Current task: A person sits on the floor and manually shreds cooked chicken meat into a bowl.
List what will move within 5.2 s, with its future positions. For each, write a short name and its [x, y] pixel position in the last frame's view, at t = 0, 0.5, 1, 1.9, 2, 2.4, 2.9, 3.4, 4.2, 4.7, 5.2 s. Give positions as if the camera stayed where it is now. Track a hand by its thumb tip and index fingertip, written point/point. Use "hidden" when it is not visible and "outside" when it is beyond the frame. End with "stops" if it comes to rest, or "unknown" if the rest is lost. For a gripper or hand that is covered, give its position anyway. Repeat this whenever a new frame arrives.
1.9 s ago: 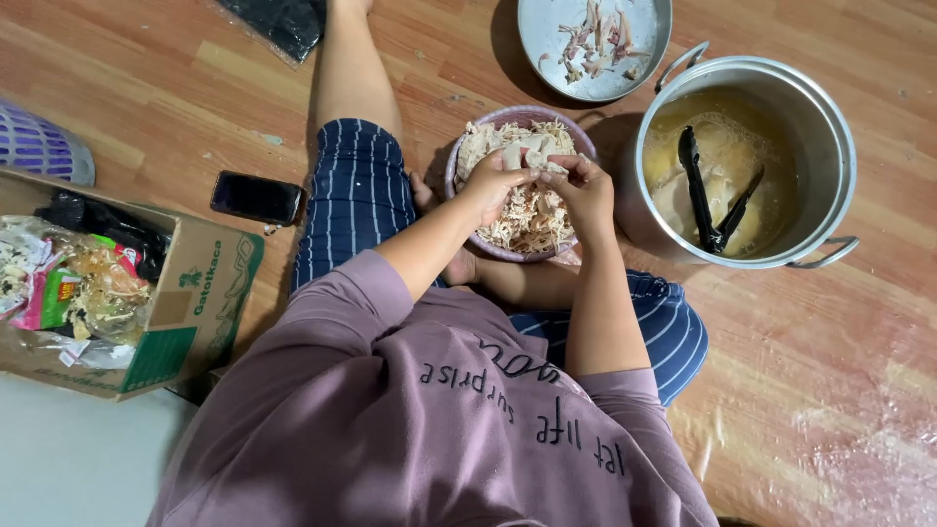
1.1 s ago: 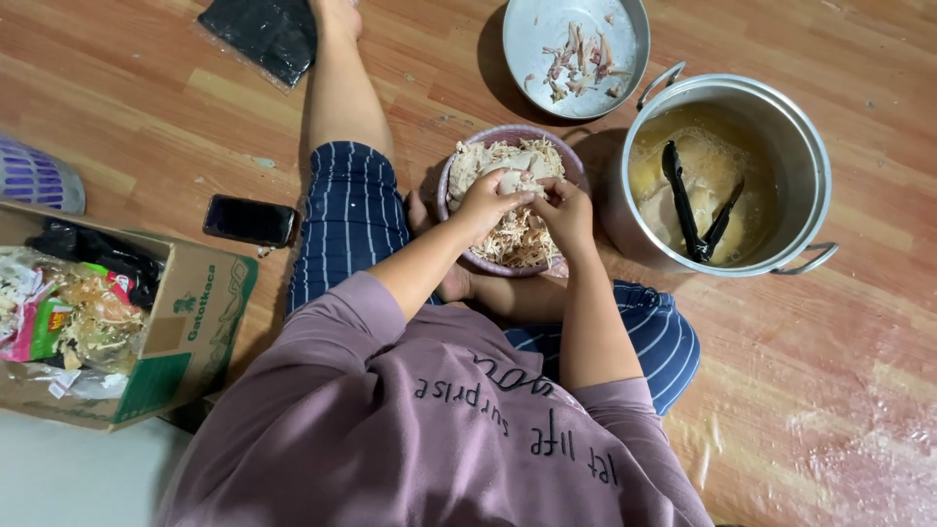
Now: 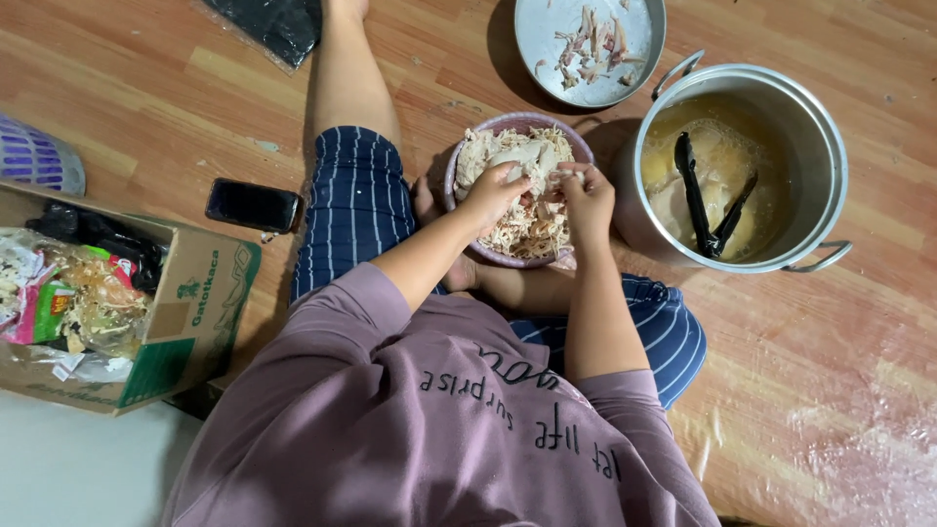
left hand: [523, 178]/[515, 163] [522, 184]/[522, 174] [525, 188]/[523, 175] [523, 186]/[520, 177] [517, 184]/[515, 175] [523, 188]/[519, 180] [527, 193]/[522, 181] [533, 192]/[524, 177] [526, 196]/[524, 188] [523, 189]/[523, 155] [534, 190]/[519, 177]
right hand: [568, 177]/[564, 165] [548, 186]/[544, 175] [541, 196]/[540, 188] [555, 193]/[546, 186] [537, 191]/[533, 184] [529, 196]/[531, 184] [526, 197]/[527, 184] [541, 206]/[538, 186] [543, 195]/[538, 186] [520, 199]/[534, 184] [536, 191]/[536, 184]

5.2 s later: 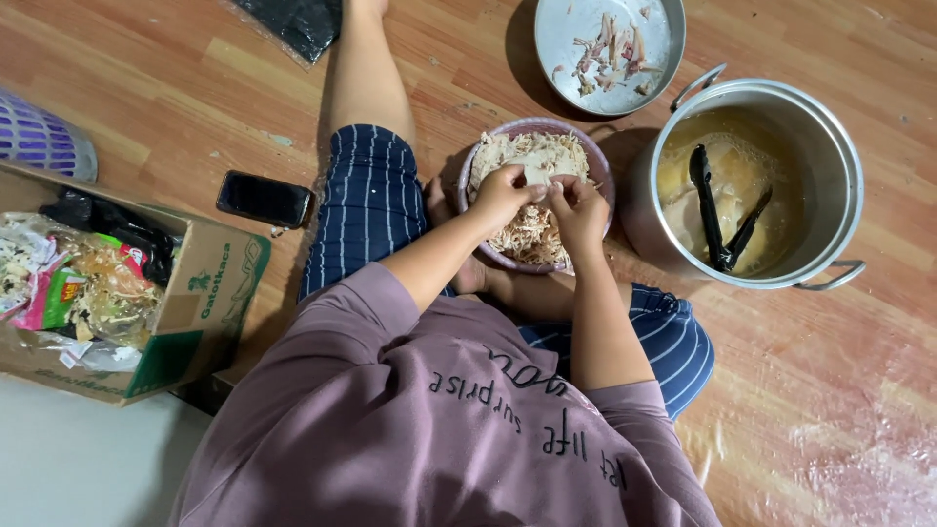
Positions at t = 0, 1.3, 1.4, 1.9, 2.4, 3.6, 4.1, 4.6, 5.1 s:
piece of cooked chicken: [537, 179] [545, 191] [549, 190] [556, 188] [557, 181] [548, 189] [550, 185] [559, 188] [555, 190]
right hand: [551, 192]/[551, 186] [558, 202]/[562, 208] [563, 196]/[561, 200] [569, 186]/[570, 186] [547, 194]/[561, 191] [551, 196]/[557, 200] [585, 187]/[581, 194] [586, 185]/[583, 188] [578, 185]/[571, 192]

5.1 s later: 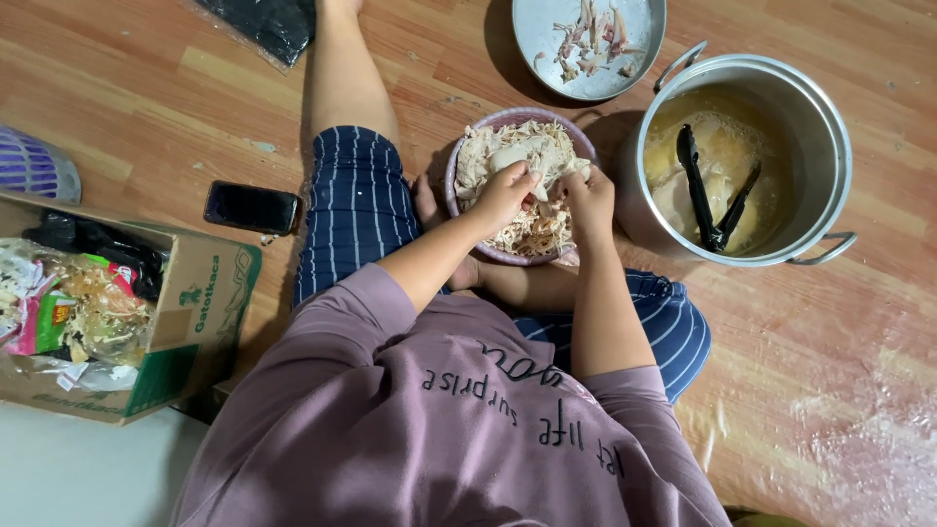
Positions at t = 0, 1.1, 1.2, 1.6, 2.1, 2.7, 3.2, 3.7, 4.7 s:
piece of cooked chicken: [545, 183] [557, 181] [559, 178] [549, 177] [543, 181] [546, 173] [556, 157] [559, 158] [541, 174]
left hand: [535, 175]/[537, 181] [536, 187]/[539, 178] [538, 186]/[539, 177] [537, 179]/[532, 157] [536, 179]/[532, 165] [533, 171]/[524, 163] [547, 157]/[545, 138] [541, 166]/[534, 136] [530, 186]/[527, 158]
right hand: [566, 176]/[560, 183] [573, 177]/[573, 177] [571, 177]/[572, 173] [557, 180]/[559, 174] [548, 187]/[554, 187] [563, 180]/[559, 172] [570, 158]/[563, 152] [574, 168]/[576, 158] [543, 186]/[554, 159]

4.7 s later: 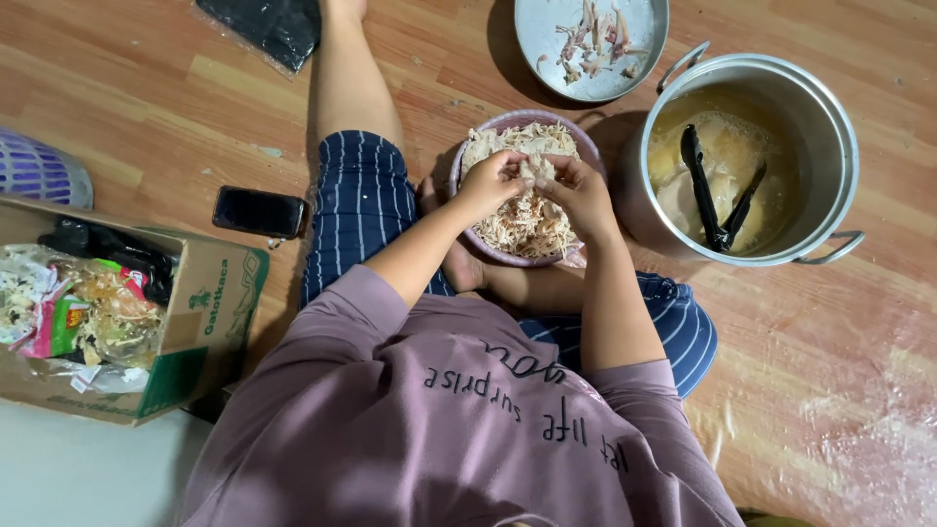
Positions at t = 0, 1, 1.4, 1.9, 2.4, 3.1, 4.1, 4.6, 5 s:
right hand: [537, 183]/[548, 157] [543, 173]/[550, 174] [543, 173]/[551, 161] [564, 170]/[560, 166] [573, 169]/[567, 165] [552, 179]/[548, 176] [547, 180]/[544, 185] [537, 188]/[539, 186] [556, 182]/[554, 170]

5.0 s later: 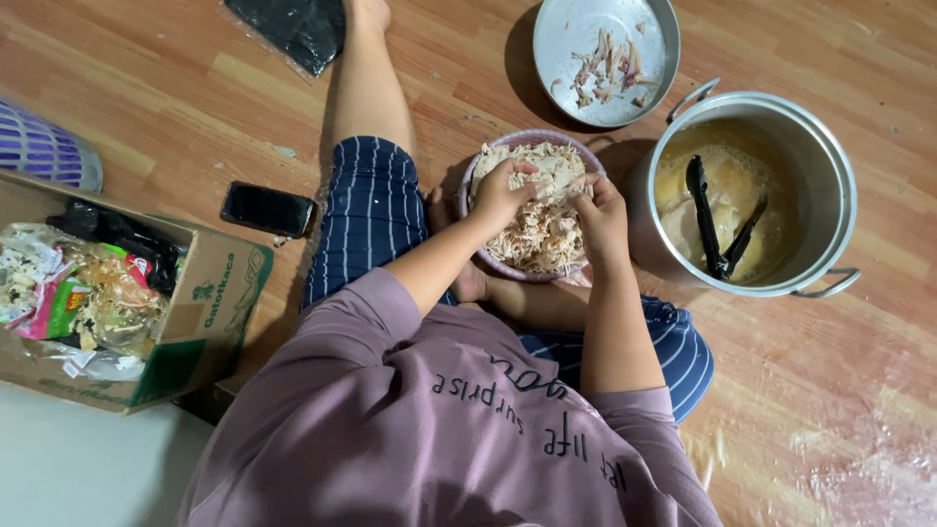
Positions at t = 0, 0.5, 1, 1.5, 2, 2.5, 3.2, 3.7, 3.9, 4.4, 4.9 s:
left hand: [537, 188]/[535, 171] [531, 177]/[538, 173] [549, 199]/[545, 188] [546, 194]/[544, 183] [551, 195]/[551, 187] [545, 196]/[545, 188] [534, 180]/[536, 175] [556, 192]/[544, 173] [546, 193]/[547, 181] [545, 190]/[539, 182] [548, 191]/[541, 177]
right hand: [569, 197]/[568, 185] [566, 190]/[563, 192] [562, 199]/[562, 196] [563, 195]/[567, 184] [559, 202]/[558, 196] [552, 201]/[550, 198] [565, 189]/[563, 189] [563, 193]/[564, 187] [567, 191]/[565, 187] [554, 200]/[559, 203] [559, 199]/[552, 193]

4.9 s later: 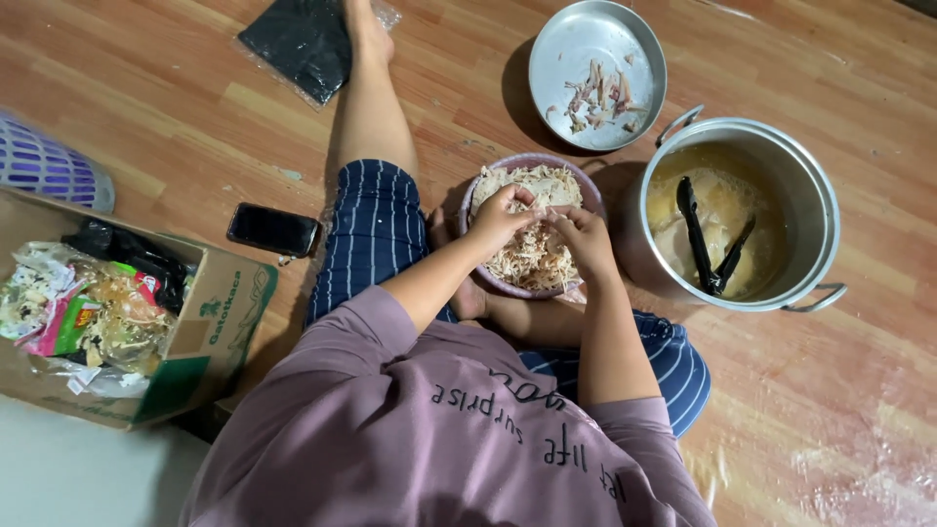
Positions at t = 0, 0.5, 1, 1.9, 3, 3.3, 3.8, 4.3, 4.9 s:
left hand: [539, 213]/[532, 200] [548, 220]/[545, 212] [550, 222]/[551, 214] [544, 216]/[544, 211] [547, 210]/[546, 203] [549, 212]/[544, 201] [552, 226]/[549, 198] [547, 215]/[539, 214] [514, 184]/[529, 191]
right hand: [550, 221]/[544, 215] [571, 219]/[567, 208] [566, 220]/[564, 216] [547, 226]/[547, 223] [561, 216]/[559, 212] [556, 218]/[553, 212] [550, 226]/[555, 221] [542, 233]/[544, 223] [523, 234]/[532, 218]

